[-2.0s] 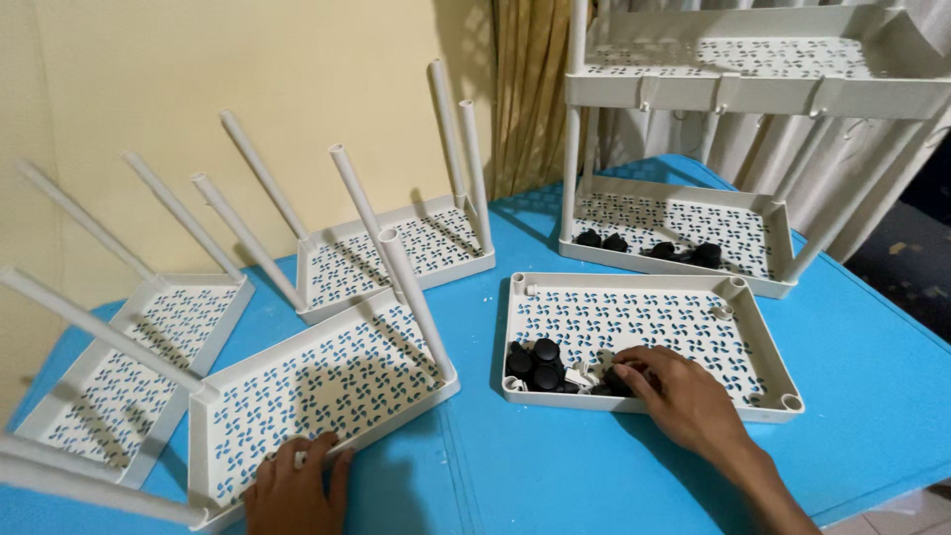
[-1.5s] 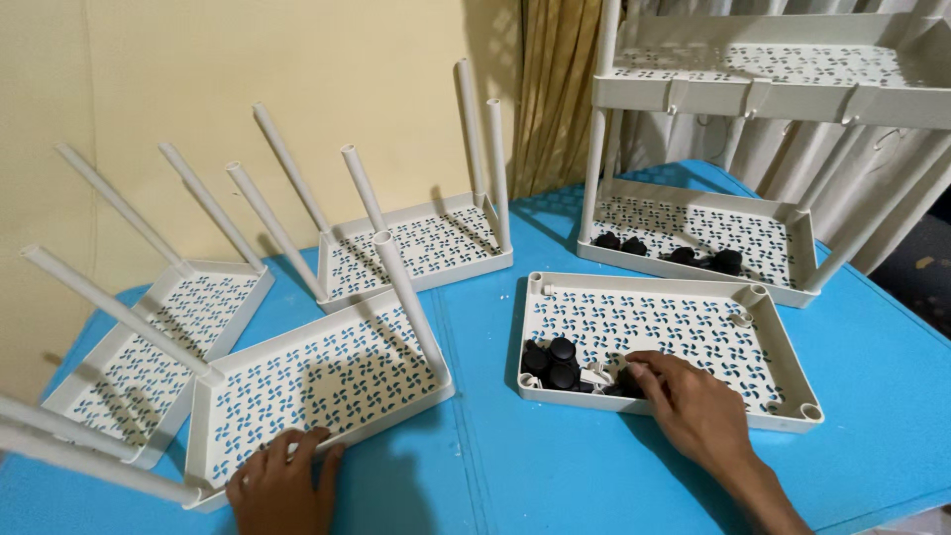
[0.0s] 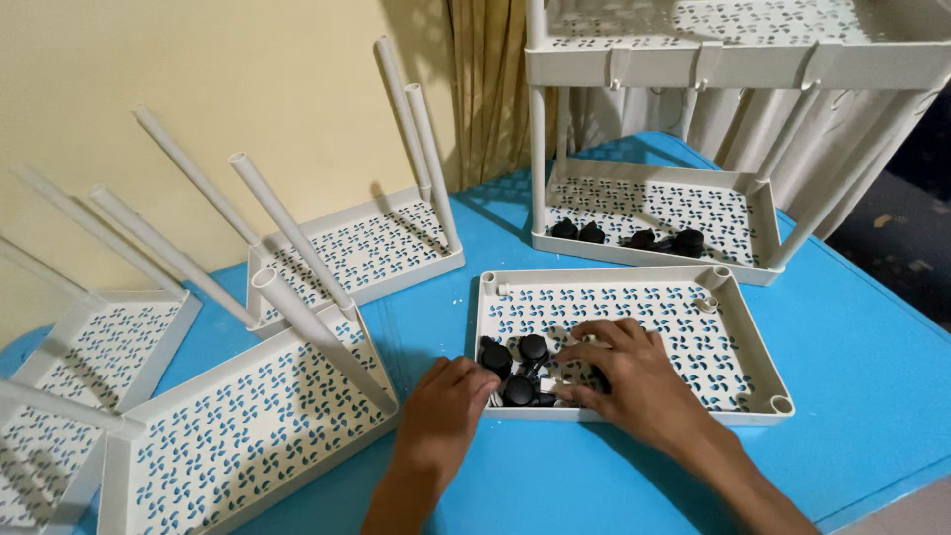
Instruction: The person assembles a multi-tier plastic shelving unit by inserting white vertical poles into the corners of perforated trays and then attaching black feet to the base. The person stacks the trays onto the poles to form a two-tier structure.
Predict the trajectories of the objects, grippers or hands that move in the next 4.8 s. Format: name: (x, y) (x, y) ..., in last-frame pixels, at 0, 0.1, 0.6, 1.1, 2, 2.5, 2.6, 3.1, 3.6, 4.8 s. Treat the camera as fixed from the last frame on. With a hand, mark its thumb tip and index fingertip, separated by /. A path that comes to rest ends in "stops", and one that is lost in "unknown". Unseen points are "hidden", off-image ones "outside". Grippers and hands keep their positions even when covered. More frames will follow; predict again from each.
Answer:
black caster wheel: (533, 349) (533, 349) (533, 349) (533, 349) (569, 310) (569, 304) (566, 302) (558, 306) stops
black caster wheel: (599, 377) hidden hidden hidden hidden (571, 332) stops
black caster wheel: (496, 357) (496, 357) (493, 362) (498, 363) (499, 357) (504, 356) (500, 347) (489, 335) stops
black caster wheel: (520, 391) (520, 391) (520, 391) (520, 391) (520, 391) (521, 385) (508, 372) (487, 360) stops
small white cap: hidden hidden hidden hidden hidden hidden hidden hidden (539, 356) (475, 387)
left hand: (491, 386)/(491, 381) (490, 378)/(491, 374) (504, 350)/(505, 345) (482, 348)/(483, 337) (483, 356)/(487, 344) (524, 388)/(497, 336) (515, 376)/(491, 334) (475, 348)/(470, 333) (476, 347)/(468, 335) (473, 391)/(474, 380)
right hand: (566, 396)/(563, 355) (564, 400)/(554, 369) (571, 358)/(575, 347) (583, 348)/(579, 319) (561, 321)/(558, 287) (564, 315)/(563, 294) (576, 304)/(575, 286) (553, 399)/(575, 385) (539, 371)/(543, 351) (523, 353)/(516, 335)

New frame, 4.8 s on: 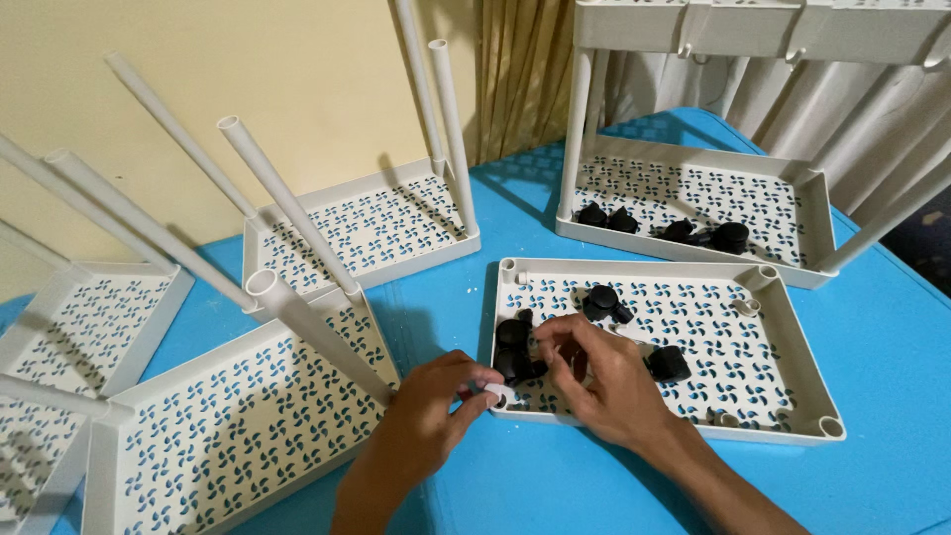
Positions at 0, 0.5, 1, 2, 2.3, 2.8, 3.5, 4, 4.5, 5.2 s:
white perforated tray without poles: (658, 348) (658, 348) (658, 348) (665, 353) (650, 383) stops
small white cap: (501, 394) (500, 396) (501, 399) (508, 425) (502, 500) stops
small white cap: (523, 278) (523, 278) (523, 278) (523, 278) (523, 278) (518, 308) (510, 356) (469, 334) (466, 322) (471, 321)
left hand: (498, 396)/(497, 383) (500, 403)/(498, 392) (503, 401)/(503, 393) (516, 418)/(509, 410) (509, 473)/(500, 463) (498, 384)/(496, 366) (506, 370)/(501, 338) (475, 344)/(475, 321) (466, 327)/(469, 310) (469, 328)/(472, 312)
right hand: (554, 355)/(546, 335) (543, 364)/(537, 350) (542, 373)/(534, 354) (576, 342)/(573, 320) (561, 343)/(554, 328) (521, 368)/(502, 342) (512, 361)/(511, 359) (592, 291)/(606, 285) (590, 297)/(611, 289) (556, 326)/(580, 302)

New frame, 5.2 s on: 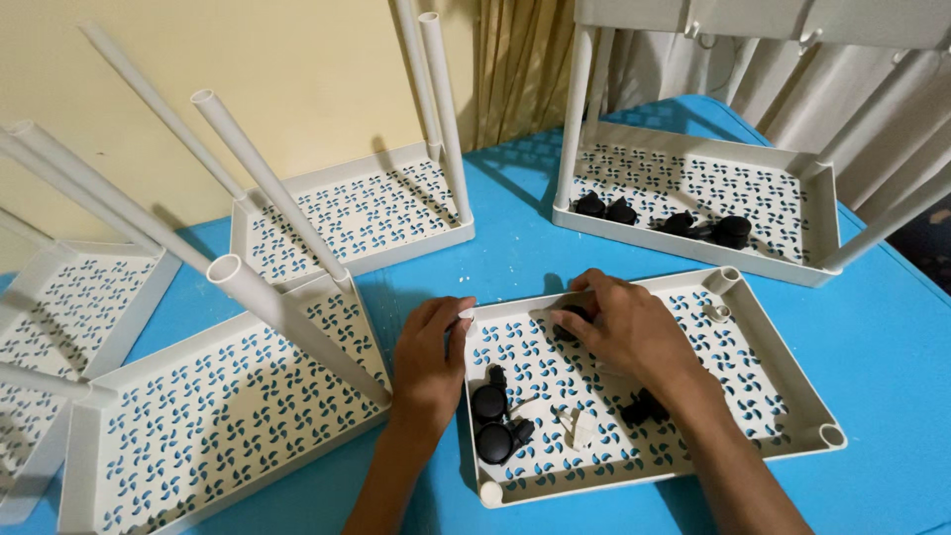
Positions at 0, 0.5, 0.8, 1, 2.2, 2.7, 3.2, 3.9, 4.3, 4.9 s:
white perforated tray without poles: (642, 383) (640, 385) (643, 384) (644, 384) (649, 392) (642, 394) (632, 399) (613, 399) stops
small white cap: (716, 312) (716, 312) (716, 312) (716, 312) (716, 312) hidden hidden (722, 341) (775, 316) (733, 287)
left hand: (464, 319)/(468, 302) (462, 323)/(465, 309) (459, 337)/(467, 310) (460, 336)/(467, 310) (460, 337)/(468, 313) (472, 337)/(471, 316) (476, 331)/(465, 310) (710, 451)/(664, 369) (665, 458)/(626, 385) (675, 459)/(630, 370)
right hand: (554, 319)/(579, 295) (553, 320)/(578, 298) (553, 319)/(579, 299) (555, 321)/(581, 297) (595, 307)/(611, 292) (755, 339)/(731, 309) (738, 344)/(719, 299) (709, 356)/(705, 328) (764, 322)/(749, 304) (725, 297)/(726, 275)

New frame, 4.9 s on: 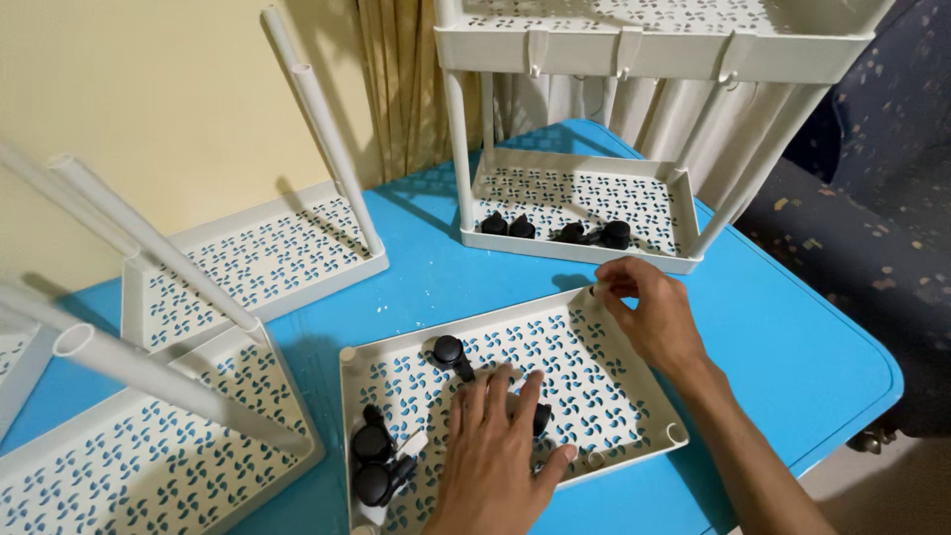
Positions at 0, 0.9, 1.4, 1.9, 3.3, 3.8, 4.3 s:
small white cap: (594, 461) (594, 461) (594, 461) hidden (682, 426) stops
left hand: (572, 450)/(527, 375) (549, 406)/(503, 366) stops
right hand: (603, 295)/(602, 275) (602, 302)/(600, 287) (616, 307)/(600, 294) (610, 310)/(602, 294) (688, 445)/(681, 421) (690, 445)/(686, 431) (687, 449)/(688, 436)

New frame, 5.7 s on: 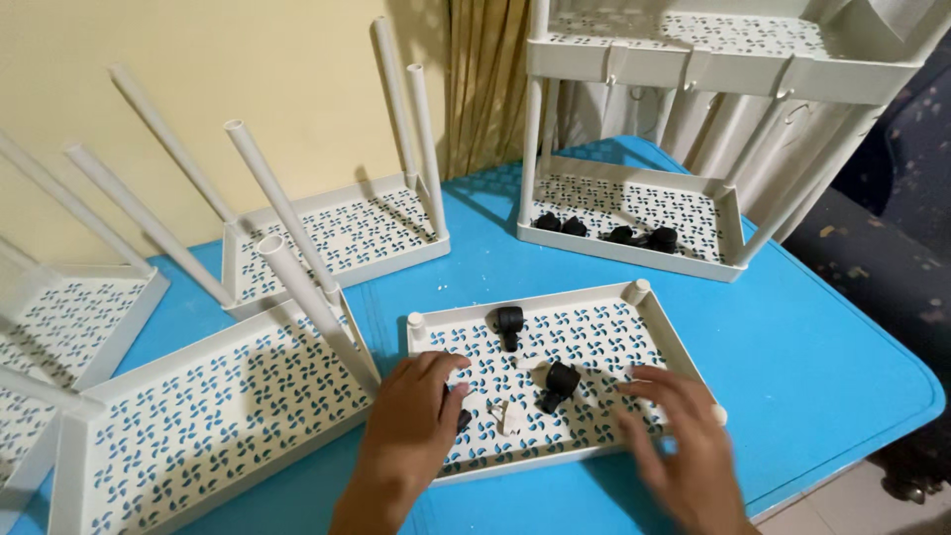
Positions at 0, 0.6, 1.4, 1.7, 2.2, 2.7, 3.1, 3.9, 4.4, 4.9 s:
bunch of small white hooks: (508, 418) (508, 418) (502, 411) (504, 404) (520, 358) (527, 351) (519, 354) (430, 429) (504, 398) (716, 344)
left hand: (464, 382)/(463, 363) (468, 388)/(462, 389) (470, 409)/(470, 387) (473, 392)/(468, 383) (459, 358)/(456, 345) (457, 379)/(457, 369) (396, 444)/(396, 428) (395, 461)/(379, 425) (407, 453)/(378, 409) (466, 434)/(435, 386)
right hand: (616, 414)/(625, 389) (528, 376)/(516, 355) (493, 432)/(490, 401) (502, 417)/(492, 398) (510, 365)/(494, 353) (511, 362)/(509, 346) (501, 370)/(494, 351) (410, 446)/(401, 426) (488, 415)/(476, 392) (723, 343)/(720, 322)

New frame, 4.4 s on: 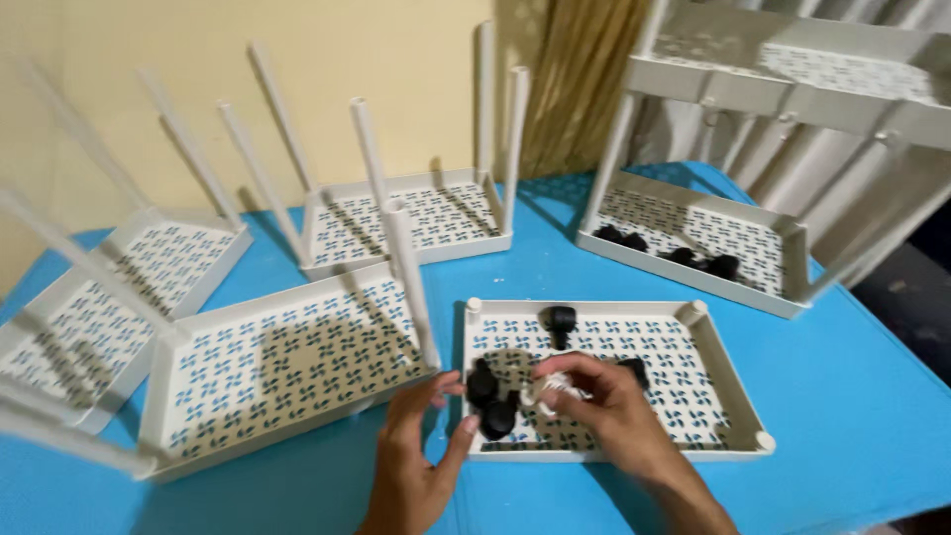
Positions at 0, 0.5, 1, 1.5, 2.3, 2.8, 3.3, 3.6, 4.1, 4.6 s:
white perforated tray without poles: (606, 379) (606, 379) (606, 379) (606, 379) (601, 379) (605, 371) (642, 341) (647, 303) (604, 258) (396, 201)
bunch of small white hooks: (556, 389) (773, 376) (759, 381) (753, 389) (753, 389) (753, 389) (753, 389) (753, 389) (753, 389) hidden
left hand: (471, 419)/(450, 374) (521, 415)/(497, 364) (505, 410)/(487, 368) (462, 379)/(466, 359) (472, 392)/(460, 377) (470, 415)/(466, 383) (494, 426)/(480, 363) (488, 408)/(470, 343) (400, 394)/(370, 309) (112, 390)/(53, 276)
right hand: (547, 400)/(537, 377) (787, 372)/(785, 352) (770, 386)/(772, 363) (781, 378)/(794, 359) (688, 461)/(714, 441) (697, 448)/(726, 435) (756, 432)/(801, 409) (774, 402)/(825, 381) (759, 356)/(833, 335) (616, 290)/(683, 254)

